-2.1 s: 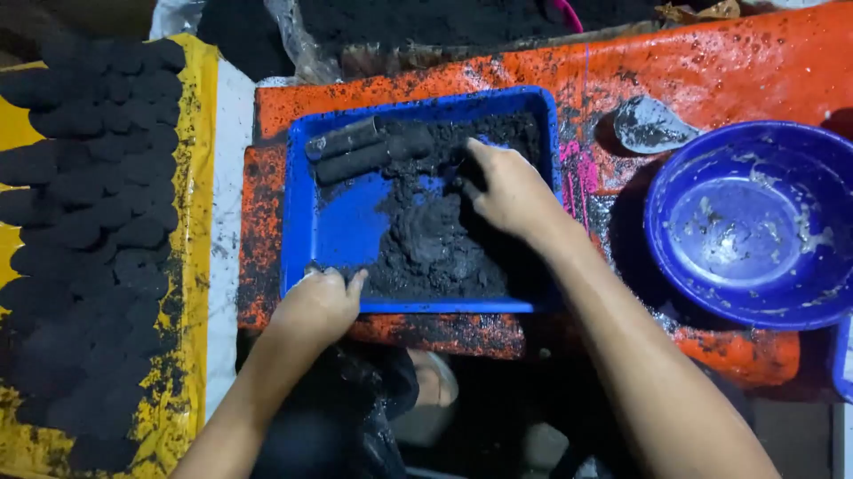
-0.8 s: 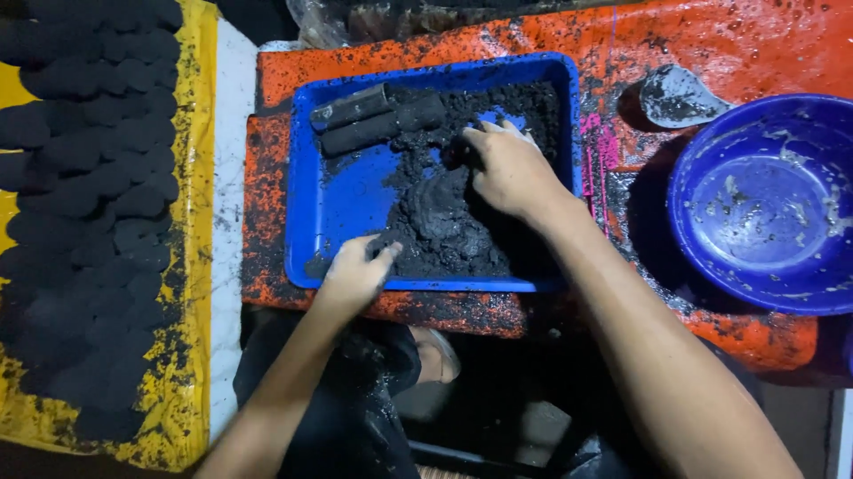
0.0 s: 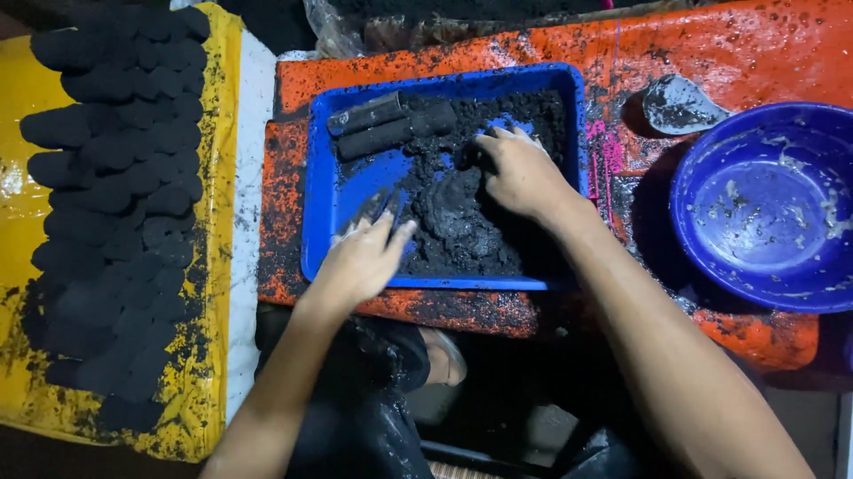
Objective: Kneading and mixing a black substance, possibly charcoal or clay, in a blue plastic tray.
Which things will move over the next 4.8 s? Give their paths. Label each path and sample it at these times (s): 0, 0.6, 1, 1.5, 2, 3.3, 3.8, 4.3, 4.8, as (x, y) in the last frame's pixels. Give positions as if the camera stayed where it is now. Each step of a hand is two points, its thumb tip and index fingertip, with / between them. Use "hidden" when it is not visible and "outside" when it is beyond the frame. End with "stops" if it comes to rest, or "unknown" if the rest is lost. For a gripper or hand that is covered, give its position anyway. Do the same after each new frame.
black charcoal paste: (460, 210) (462, 210) (463, 208) (464, 205) (462, 205) (479, 202) (471, 196) (470, 195) (477, 192)
left hand: (414, 224)/(391, 216) (446, 253)/(422, 261) (436, 270)/(429, 261) (452, 248)/(442, 253) (442, 237)/(425, 228) (480, 270)/(490, 261) (456, 269)/(479, 226) (486, 252)/(491, 221) (486, 229)/(505, 213)

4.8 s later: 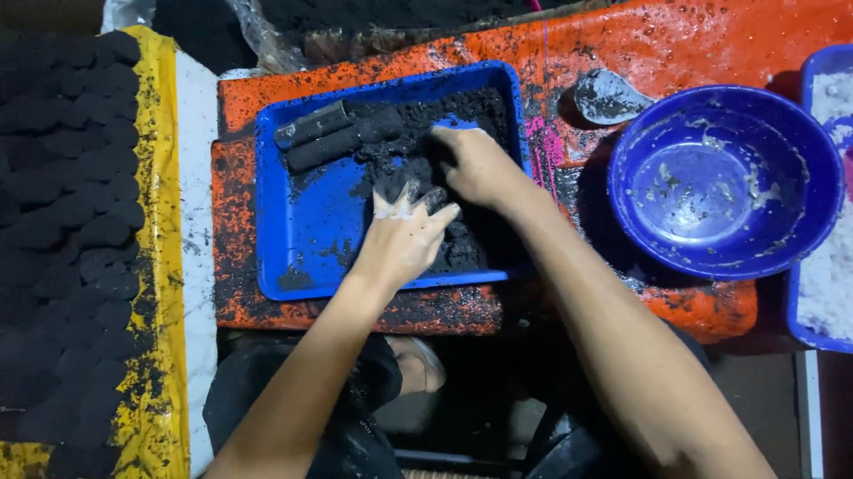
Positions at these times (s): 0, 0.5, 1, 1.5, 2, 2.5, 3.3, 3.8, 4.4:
black charcoal paste: (426, 193) (394, 202) (372, 202) (366, 167) (406, 185) (423, 183) (409, 199) (372, 199) (406, 205)
black-coated rod: (341, 141) (341, 141) (341, 141) (341, 141) (341, 141) (341, 141) (341, 141) (331, 196) (348, 200)
left hand: (439, 229)/(455, 211) (372, 211)/(358, 195) (351, 187)/(347, 187) (366, 164)/(343, 140) (434, 240)/(406, 166) (409, 155)/(402, 197) (352, 175)/(331, 153) (335, 171)/(328, 149) (325, 164)/(315, 135)
right hand: (444, 167)/(430, 137) (435, 257)/(404, 162) (399, 218)/(389, 171) (372, 164)/(372, 155) (415, 141)/(412, 113) (447, 155)/(441, 116) (447, 168)/(431, 118) (337, 175)/(323, 143) (367, 139)/(350, 140)

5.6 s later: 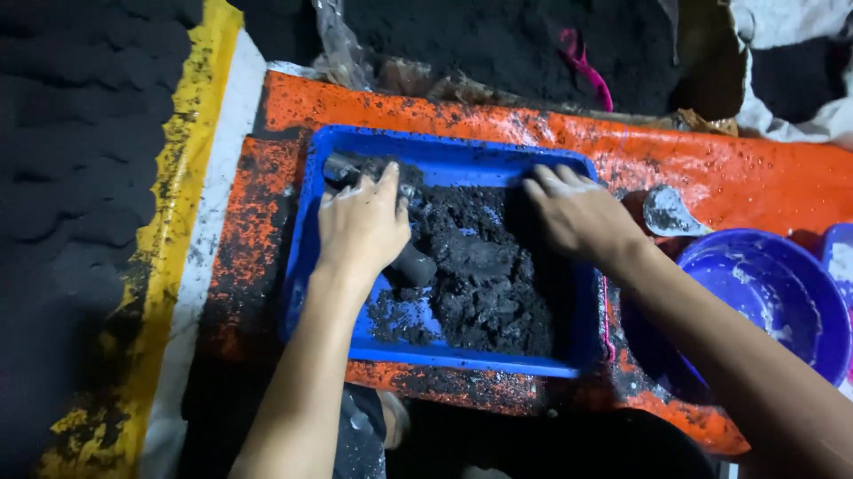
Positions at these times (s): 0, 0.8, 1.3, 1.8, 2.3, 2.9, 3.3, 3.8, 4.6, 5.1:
black charcoal paste: (480, 266) (476, 265) (478, 265) (472, 264) (462, 257) (461, 256) (456, 245) (516, 258) (478, 258) (468, 266)
black-coated rod: (384, 239) (381, 240) (381, 238) (380, 240) (381, 239) (377, 241) (375, 241) (391, 262) stops
short metal tube: (371, 180) (368, 181) (368, 181) (367, 183) (368, 183) (367, 186) (366, 184) (366, 200) stops
left hand: (403, 205)/(393, 170) (404, 211)/(409, 181) (406, 211)/(407, 182) (400, 209)/(402, 180) (408, 208)/(409, 184) (418, 209)/(412, 183) (452, 195)/(428, 176) (513, 221)/(502, 200) (459, 150)/(441, 117) (453, 160)/(443, 135)
right hand: (547, 211)/(529, 183) (501, 350)/(545, 289) (499, 340)/(535, 308) (537, 262)/(537, 262) (448, 263)/(466, 225) (444, 302)/(451, 224) (439, 244)/(445, 237) (527, 230)/(522, 219) (476, 252)/(496, 239) (473, 242)/(478, 252)

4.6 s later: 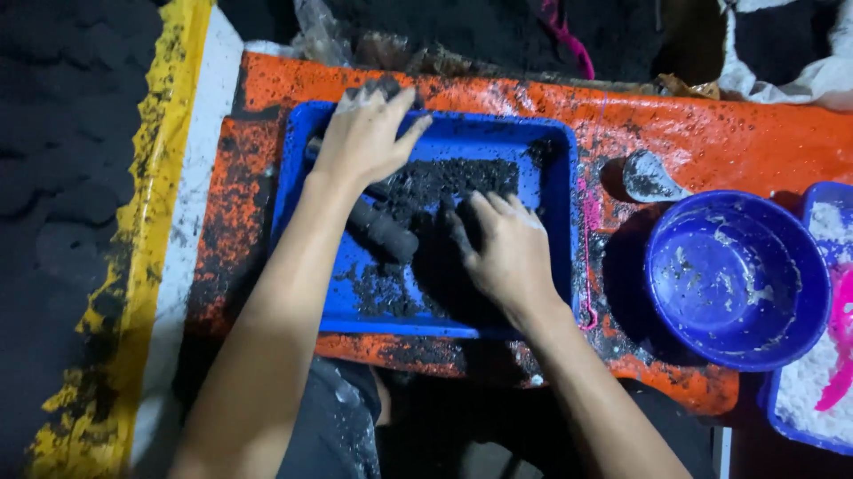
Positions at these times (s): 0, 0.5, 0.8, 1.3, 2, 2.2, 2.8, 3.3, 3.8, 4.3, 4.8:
black charcoal paste: (453, 226) (443, 234) (443, 233) (448, 225) (450, 232) (447, 230) (461, 230) (460, 230) (473, 247) (497, 219) (487, 231)
black-coated rod: (369, 224) (369, 224) (369, 224) (369, 224) (360, 231) (352, 244) (355, 246) (340, 225) stops
left hand: (431, 120)/(414, 88) (427, 131)/(418, 107) (426, 130)/(418, 110) (418, 126)/(412, 110) (350, 177)/(348, 154) (371, 176)/(370, 153) (389, 185)/(387, 157) (435, 193)/(423, 163) (457, 248)/(416, 210) (491, 232)/(485, 219) (472, 258)/(461, 216)
right hand: (450, 219)/(471, 207) (447, 210)/(453, 221) (435, 201)/(454, 216) (440, 156)/(450, 147) (397, 231)/(400, 198) (398, 267)/(391, 219) (463, 300)/(430, 244) (434, 233)/(441, 240) (479, 257)/(459, 249) (509, 204)/(489, 204) (514, 187)/(505, 181)

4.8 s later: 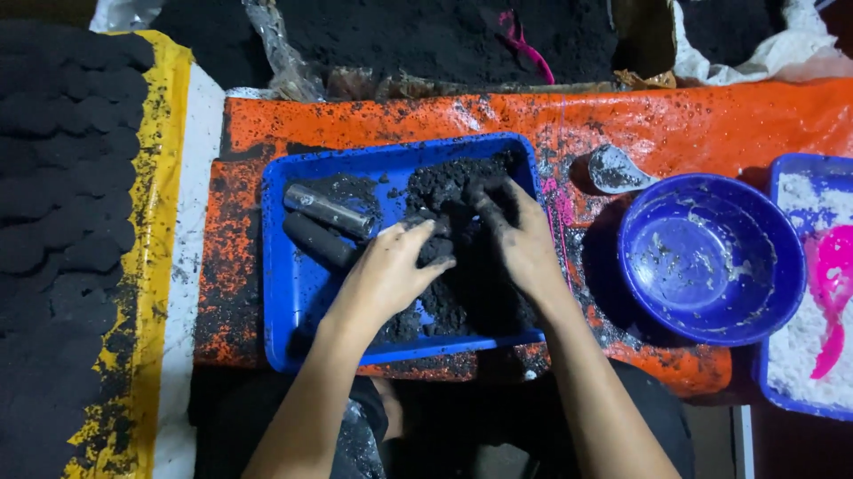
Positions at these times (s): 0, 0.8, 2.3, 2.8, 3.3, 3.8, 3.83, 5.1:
black charcoal paste: (456, 239) (437, 226) (452, 234) (449, 235) (451, 234) (453, 233) (453, 235) (461, 253)
black-coated rod: (329, 246) (329, 246) (329, 246) (329, 246) (329, 246) (329, 246) (329, 246) (311, 199)
left hand: (444, 266)/(433, 228) (430, 202)/(428, 193) (432, 227)/(425, 219) (434, 235)/(430, 206) (429, 246)/(436, 214) (437, 235)/(440, 214) (437, 236)/(441, 214) (343, 233)/(341, 199)
right hand: (474, 196)/(467, 191) (440, 232)/(433, 227) (463, 198)/(466, 225) (454, 195)/(462, 226) (456, 195)/(461, 226) (456, 196)/(459, 221) (457, 197)/(458, 221) (501, 202)/(501, 205)

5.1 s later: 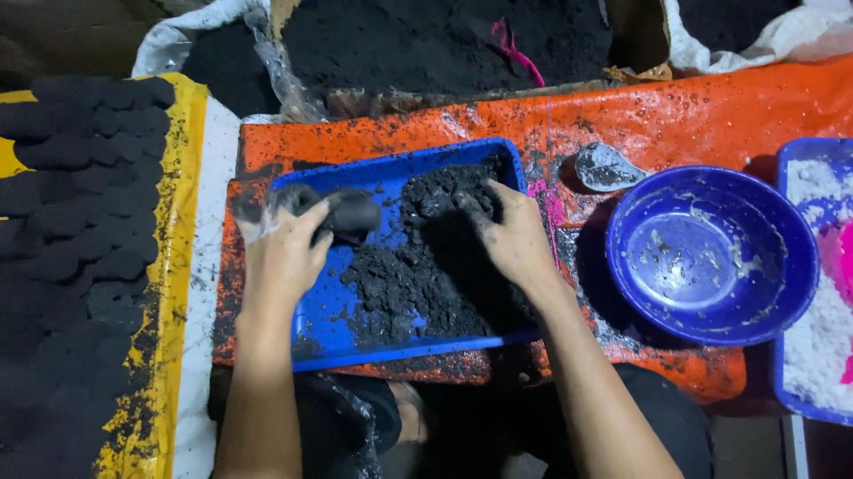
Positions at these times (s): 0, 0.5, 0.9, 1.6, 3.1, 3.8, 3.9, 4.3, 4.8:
black charcoal paste: (437, 253) (427, 255) (436, 258) (448, 246) (404, 253) (409, 251) (408, 252) (404, 258) (416, 262)
black-coated rod: (309, 210) (321, 194) stops
left hand: (331, 239)/(329, 208) (375, 283)/(369, 245) (434, 279)/(368, 257) (471, 295)/(436, 242) (365, 241)/(362, 205) (382, 248)/(379, 207) (380, 243)/(377, 207) (386, 242)/(378, 209) (399, 237)/(400, 221)
right hand: (472, 202)/(475, 205) (439, 244)/(451, 220) (461, 226)/(460, 224) (449, 217)/(453, 185) (424, 262)/(421, 187) (431, 224)/(440, 216) (430, 226)/(442, 221) (413, 259)/(413, 218) (426, 246)/(436, 256)

